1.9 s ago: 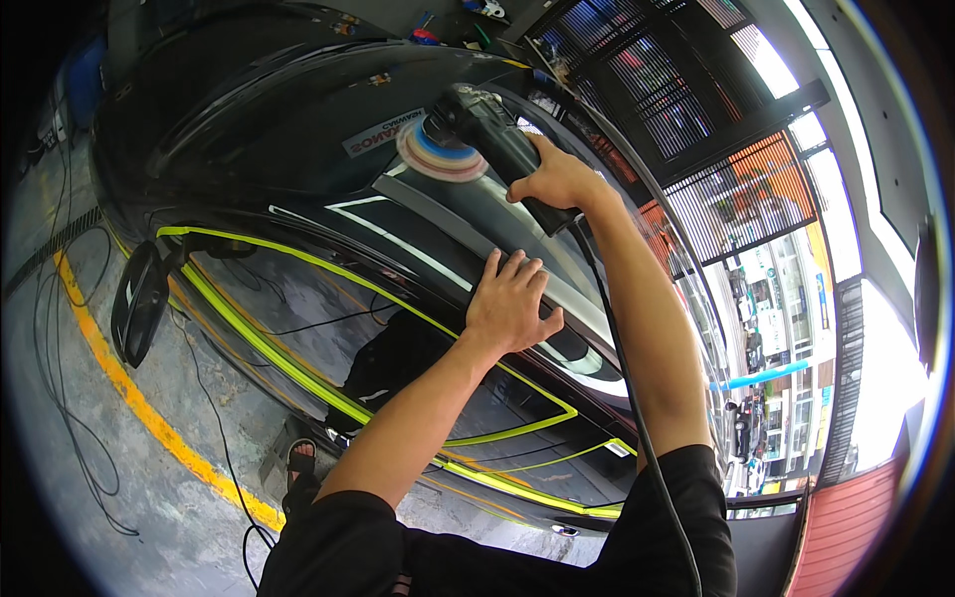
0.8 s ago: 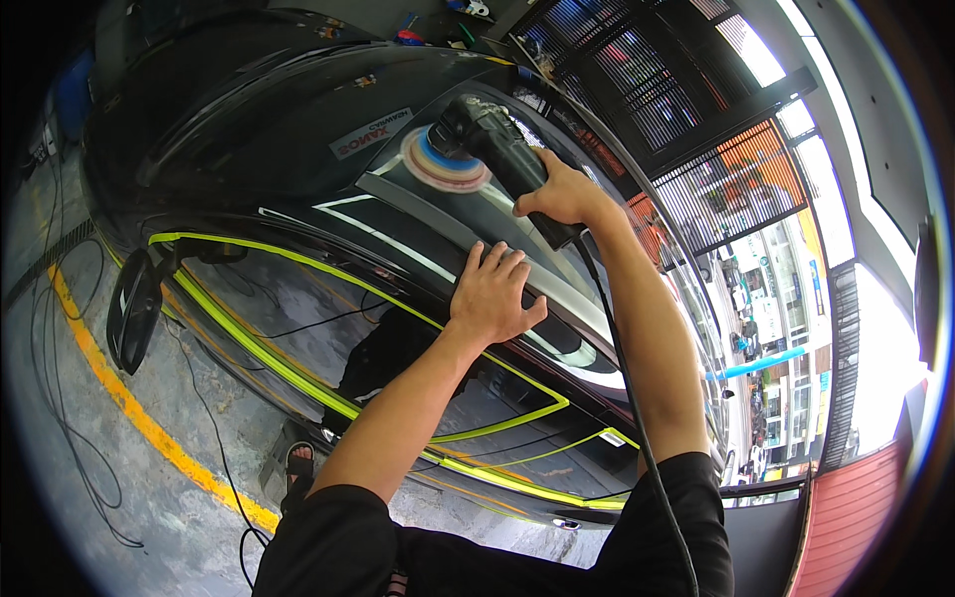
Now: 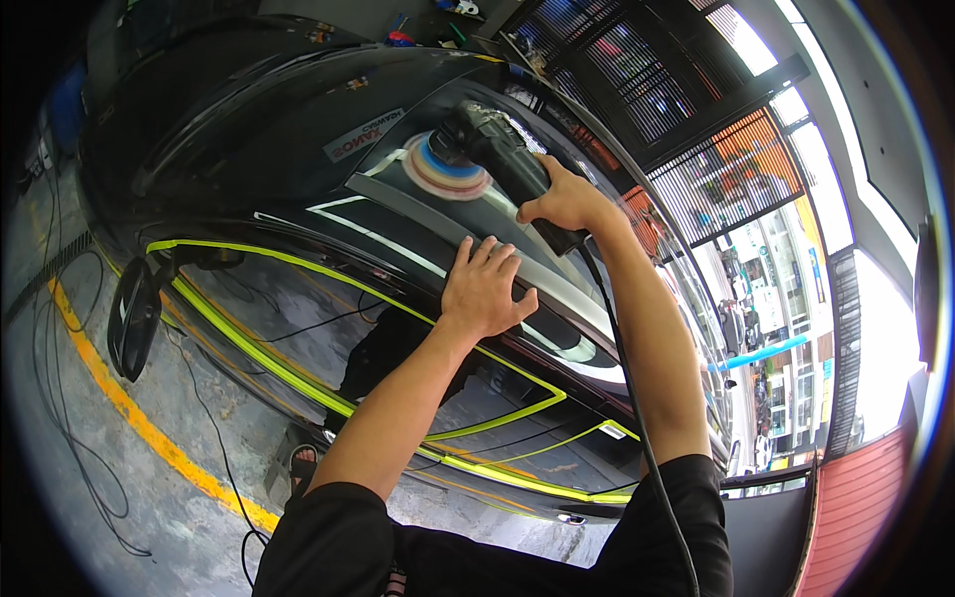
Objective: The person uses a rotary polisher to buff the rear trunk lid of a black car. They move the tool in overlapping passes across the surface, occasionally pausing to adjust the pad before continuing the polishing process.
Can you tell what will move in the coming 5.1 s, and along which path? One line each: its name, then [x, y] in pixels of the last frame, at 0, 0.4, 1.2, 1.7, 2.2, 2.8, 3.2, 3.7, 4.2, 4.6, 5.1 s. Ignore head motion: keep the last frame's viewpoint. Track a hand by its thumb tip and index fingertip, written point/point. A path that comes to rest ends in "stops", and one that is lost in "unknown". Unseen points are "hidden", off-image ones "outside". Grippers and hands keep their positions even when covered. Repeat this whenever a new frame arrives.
black corded rotary polisher: [494, 154] [500, 158] [510, 168] [520, 175] [524, 180] [533, 189] [543, 196] [554, 205] [563, 215] [575, 222] [587, 233]
right hand: [524, 219]/[540, 160] [530, 224]/[546, 166] [536, 238]/[553, 176] [544, 245]/[564, 183] [547, 252]/[566, 190] [556, 263]/[575, 200] [565, 269]/[585, 210] [573, 279]/[593, 219] [580, 289]/[600, 230] [590, 297]/[610, 238] [601, 307]/[620, 251]

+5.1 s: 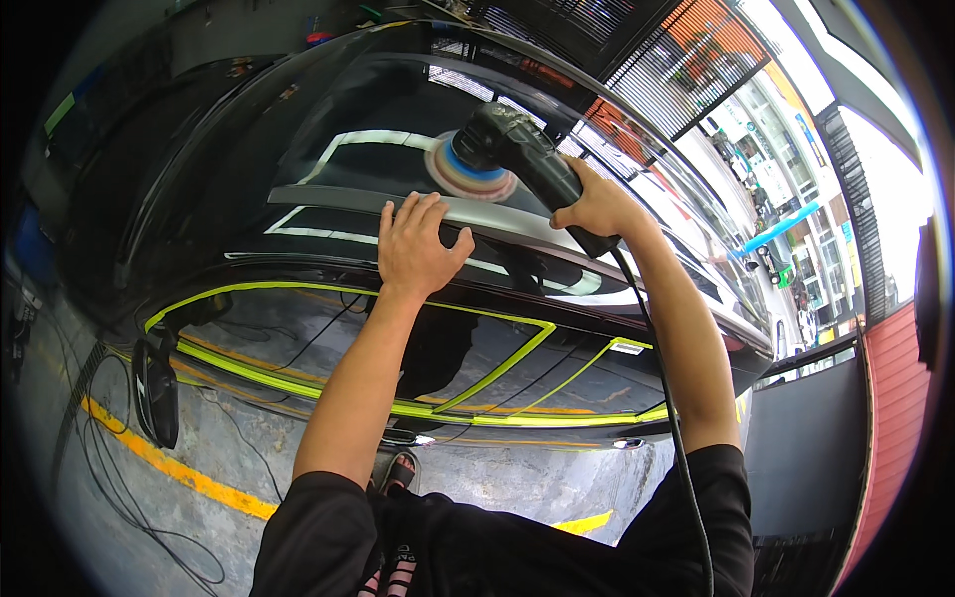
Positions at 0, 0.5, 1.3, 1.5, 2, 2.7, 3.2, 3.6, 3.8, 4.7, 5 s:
black corded rotary polisher: [519, 154] [529, 159] [555, 170] [561, 172] [571, 178] [599, 189] [612, 200] [626, 206] [633, 209] [656, 232] [661, 237]
left hand: [462, 231]/[444, 205] [460, 230]/[443, 205] [457, 229]/[441, 206] [458, 230]/[441, 206] [455, 230]/[439, 204] [454, 231]/[437, 205] [450, 230]/[436, 206] [485, 257]/[474, 217] [498, 270]/[489, 225] [499, 277]/[487, 229] unknown
right hand: [558, 223]/[564, 160] [566, 230]/[572, 166] [586, 243]/[599, 182] [590, 245]/[602, 185] [599, 252]/[612, 191] [618, 262]/[632, 206] [629, 270]/[646, 215] [639, 273]/[655, 221] [646, 276]/[662, 226] [668, 300]/[687, 256] [670, 302]/[690, 262]

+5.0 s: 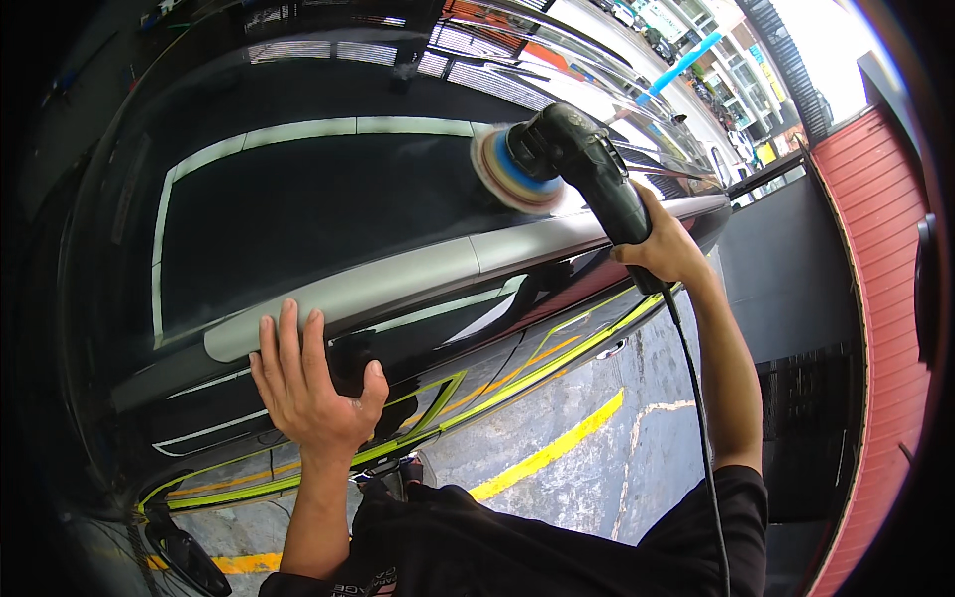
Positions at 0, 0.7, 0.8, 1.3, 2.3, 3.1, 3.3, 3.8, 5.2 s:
black corded rotary polisher: [577, 163] [592, 170] [594, 172] [587, 175] [571, 174] [554, 175] [550, 175] [538, 171] [553, 170]
right hand: [618, 256]/[629, 182] [627, 262]/[640, 192] [629, 265]/[643, 195] [625, 271]/[639, 197] [616, 279]/[628, 198] [608, 282]/[619, 197] [604, 285]/[616, 197] [598, 284]/[605, 190] [605, 275]/[621, 192]

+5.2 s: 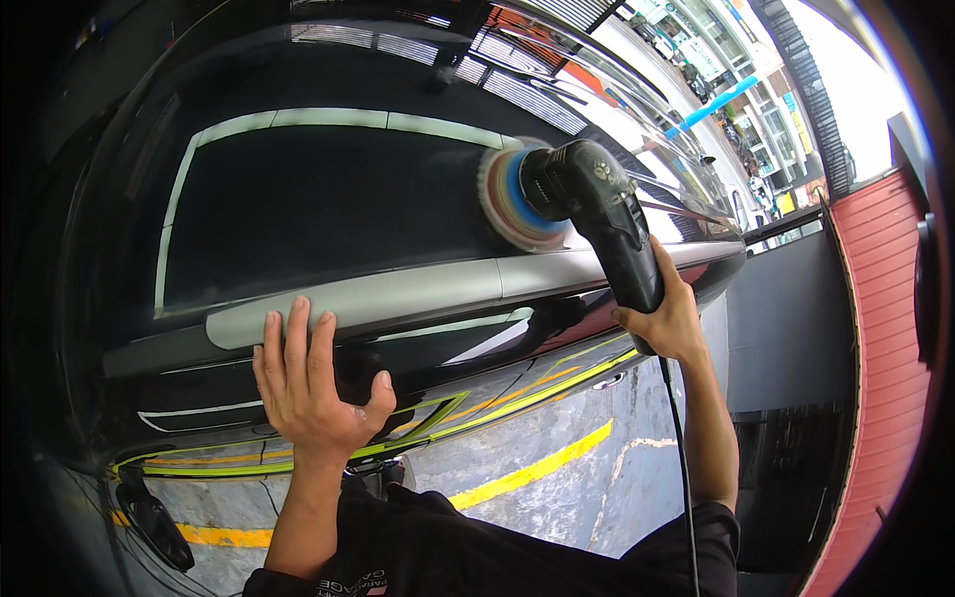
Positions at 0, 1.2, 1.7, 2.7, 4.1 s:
black corded rotary polisher: [586, 201] [540, 189] [571, 191] [589, 197] [592, 201]
right hand: [622, 315]/[650, 234] [597, 310]/[609, 211] [615, 305]/[635, 219] [637, 294]/[651, 217] [644, 294]/[653, 218]

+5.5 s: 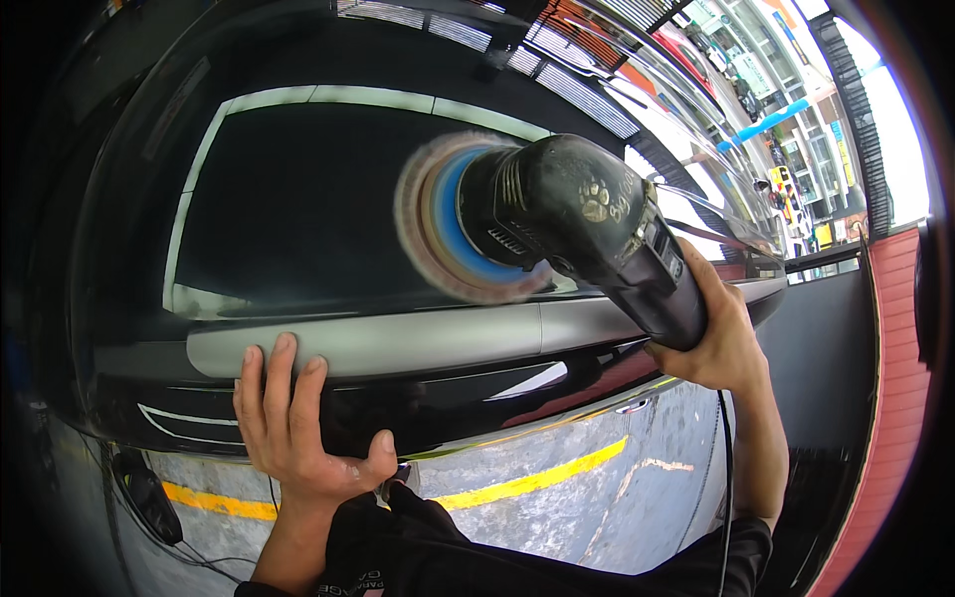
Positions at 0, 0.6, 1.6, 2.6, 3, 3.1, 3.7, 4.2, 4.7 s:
black corded rotary polisher: [579, 224] [543, 216] [467, 205] [352, 177] [322, 197] [314, 195] [253, 210] [208, 219] [175, 230]
left hand: [377, 427]/[311, 364] [387, 428]/[322, 363] [394, 424]/[337, 362] [409, 421]/[350, 358] [409, 421]/[352, 359] unknown
right hand: [661, 346]/[671, 235] [641, 335]/[643, 220] [603, 327]/[582, 192] [521, 292]/[465, 135] [503, 307]/[433, 145] [496, 306]/[426, 143] [435, 303]/[346, 140] [376, 299]/[287, 145] [320, 295]/[226, 149]

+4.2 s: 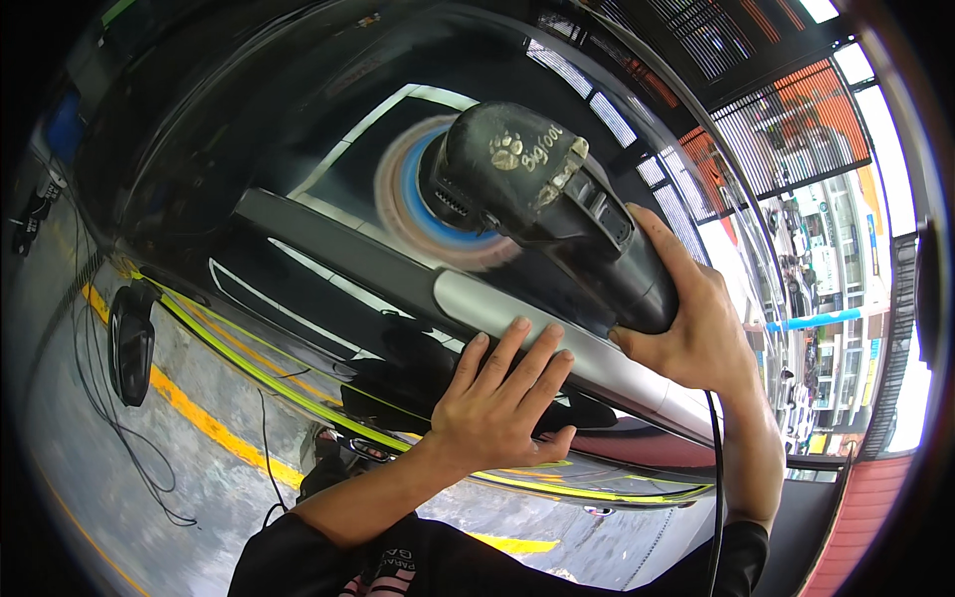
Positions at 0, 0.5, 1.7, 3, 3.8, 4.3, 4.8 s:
black corded rotary polisher: [524, 194] [493, 177] [487, 161] [386, 95] [340, 98] [382, 99] [512, 144]
right hand: [631, 334]/[636, 212] [610, 313]/[611, 181] [599, 301]/[596, 160] [491, 184]/[477, 65] [437, 171]/[432, 60] [482, 188]/[480, 70] [568, 278]/[591, 152]

